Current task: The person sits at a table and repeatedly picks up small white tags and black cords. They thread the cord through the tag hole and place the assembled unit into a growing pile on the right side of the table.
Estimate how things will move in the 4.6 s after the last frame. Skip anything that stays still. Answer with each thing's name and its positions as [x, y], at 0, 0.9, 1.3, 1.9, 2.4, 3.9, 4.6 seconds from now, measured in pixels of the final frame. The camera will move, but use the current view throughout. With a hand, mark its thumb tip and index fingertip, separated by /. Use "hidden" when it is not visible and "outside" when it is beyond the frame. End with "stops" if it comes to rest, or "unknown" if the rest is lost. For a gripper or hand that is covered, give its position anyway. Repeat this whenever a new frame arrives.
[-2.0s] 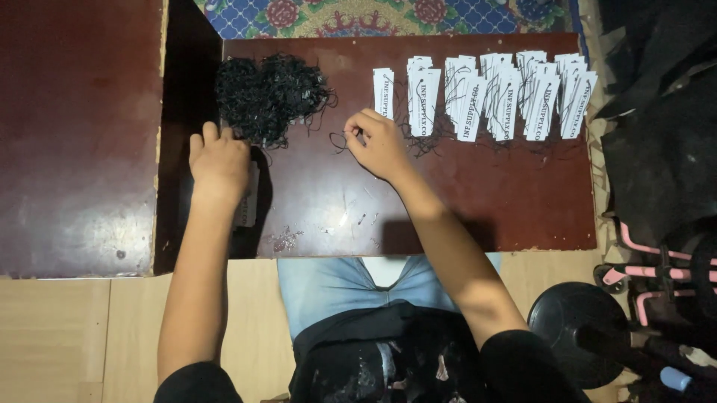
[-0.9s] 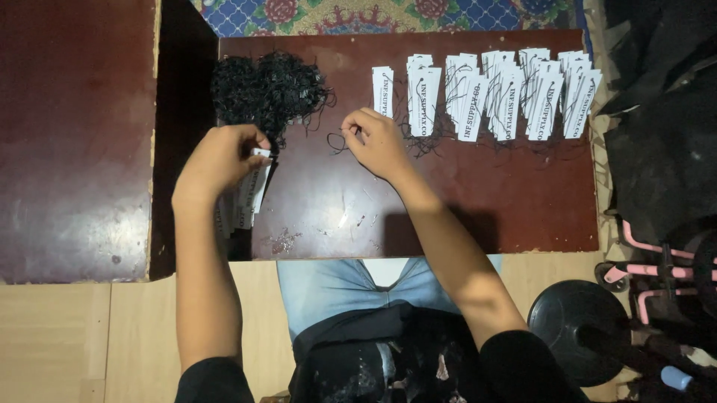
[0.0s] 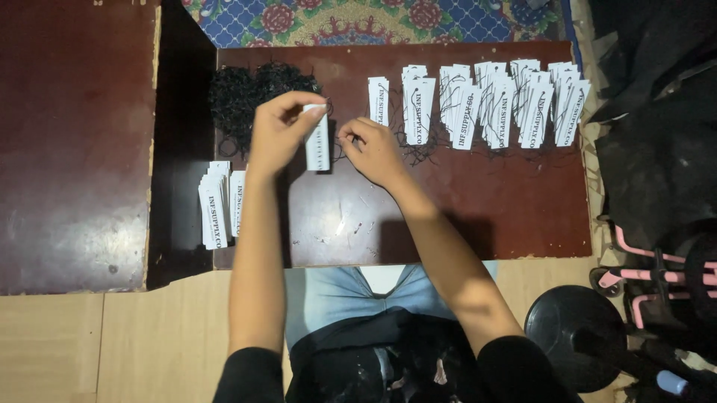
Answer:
white printed tag: [317, 138] [338, 145] [349, 150] [352, 146] [350, 144] [378, 120] [380, 114]
black cord loop: [339, 149] [349, 127] [344, 122] [361, 131] [362, 135] [369, 135] [371, 138]
left hand: [324, 112]/[325, 100] [341, 115]/[334, 111] [356, 124]/[345, 116] [350, 116]/[349, 110] [348, 115]/[344, 114] [361, 147]/[365, 144] [363, 146]/[364, 140]
right hand: [345, 138]/[342, 138] [352, 127]/[347, 128] [358, 122]/[349, 118] [360, 118]/[349, 114] [357, 119]/[348, 114] [396, 103]/[389, 99] [405, 100]/[397, 96]

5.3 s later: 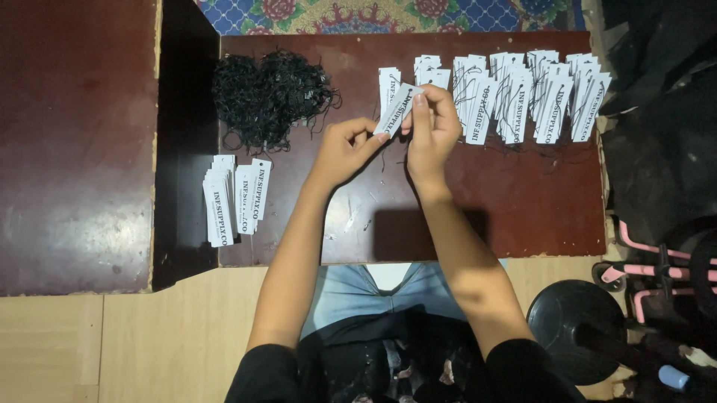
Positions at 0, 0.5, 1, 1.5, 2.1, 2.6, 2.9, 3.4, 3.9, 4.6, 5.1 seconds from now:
white printed tag: [397, 110] [390, 95] [388, 102] [387, 95] stops
black cord loop: [388, 137] [381, 148] [382, 103] stops
black cord loop: hidden hidden hidden hidden [332, 97] [335, 102] [348, 111] [341, 129] [343, 130] [332, 141] [341, 154]
left hand: [385, 137]/[383, 137] [383, 127]/[376, 129] [370, 116]/[367, 125] [338, 103]/[336, 98] [336, 107]/[334, 108] [321, 98]/[327, 101] [336, 105]/[341, 109] [328, 100]/[332, 101] [291, 93]/[292, 87] [263, 93]/[248, 69] [337, 99]/[338, 98]
right hand: [420, 97]/[412, 93] [400, 101]/[396, 90] [398, 107]/[398, 96] [367, 118]/[366, 113] [353, 126]/[351, 126] [359, 121]/[357, 108] [356, 125]/[355, 100] [349, 131]/[345, 118] [362, 131]/[360, 142] [364, 153]/[379, 160] [347, 153]/[371, 164]

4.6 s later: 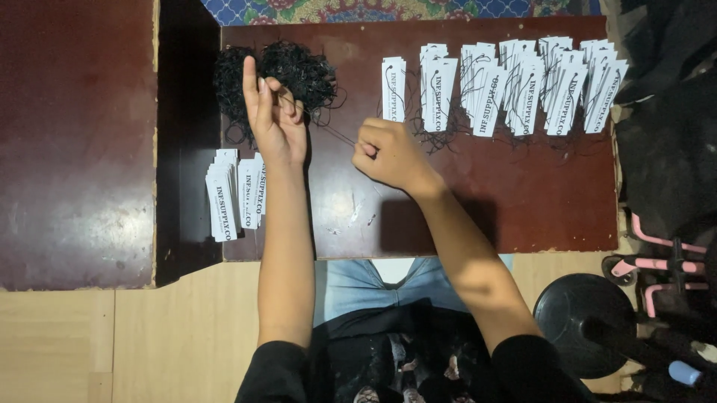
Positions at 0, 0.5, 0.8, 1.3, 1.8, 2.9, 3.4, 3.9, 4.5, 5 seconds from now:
white printed tag: [258, 184] [258, 184] [258, 184] [263, 188] [290, 162] [377, 127] [383, 125] stops
black cord loop: [335, 133] [344, 146] hidden hidden hidden [352, 132] [347, 148] stops
left hand: [264, 84]/[249, 59] [339, 90]/[341, 88] [362, 97]/[362, 100] [361, 96]/[359, 100] [365, 95]/[362, 95] [367, 105]/[367, 101] [367, 105]/[370, 104] [363, 107]/[372, 104] [366, 106]/[365, 96] [358, 105]/[361, 99]
right hand: [368, 145]/[383, 152] [350, 145]/[375, 156] [307, 145]/[315, 142] [274, 157]/[264, 161] [317, 164]/[330, 159] [379, 107]/[376, 80] [373, 105]/[368, 88] stops

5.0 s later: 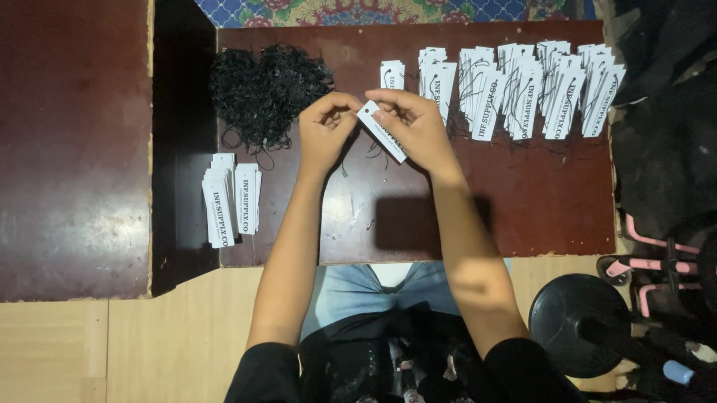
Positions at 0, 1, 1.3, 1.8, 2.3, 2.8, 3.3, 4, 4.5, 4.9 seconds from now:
white printed tag: [382, 131] [380, 129] [378, 135] [375, 140] [368, 128] [351, 112] [339, 105] [374, 119] [392, 100] [391, 99]
black cord loop: [345, 153] [345, 155] [345, 155] [346, 155] [344, 154] [360, 102] [338, 119] [373, 142] [376, 128] [376, 128]
left hand: [357, 111]/[360, 104] [367, 111]/[368, 106] [368, 115]/[367, 107] [367, 115]/[369, 107] [358, 102]/[361, 103] [331, 92]/[336, 92] [312, 86]/[320, 87] [363, 101]/[363, 96] [374, 115]/[377, 104] [391, 131]/[375, 112]
right hand: [374, 112]/[367, 94] [375, 111]/[373, 101] [369, 112]/[362, 107] [367, 108]/[363, 110] [379, 101]/[378, 109] [387, 115]/[384, 118] [357, 152]/[354, 154] [381, 113]/[386, 105] [404, 94]/[405, 93] [406, 97]/[403, 98]

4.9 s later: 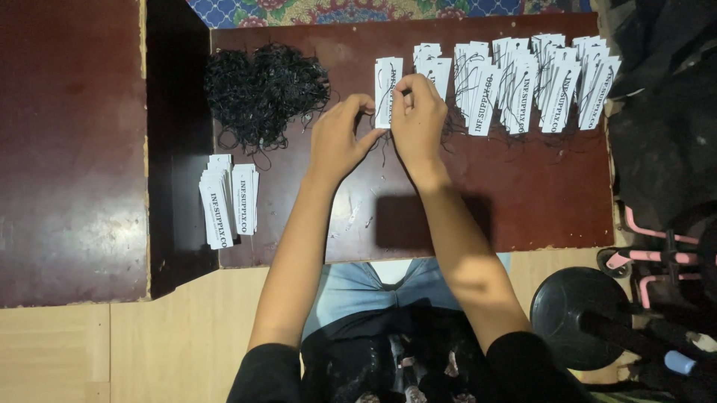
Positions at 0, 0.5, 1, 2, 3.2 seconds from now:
left hand: [387, 128]/[371, 109] [384, 123]/[373, 107] [343, 99]/[351, 96] [322, 91]/[328, 84] [350, 103]/[357, 110]
right hand: [401, 93]/[399, 94] [394, 93]/[394, 82] [390, 91]/[387, 86] [383, 94]/[378, 93] [408, 80]/[397, 87]

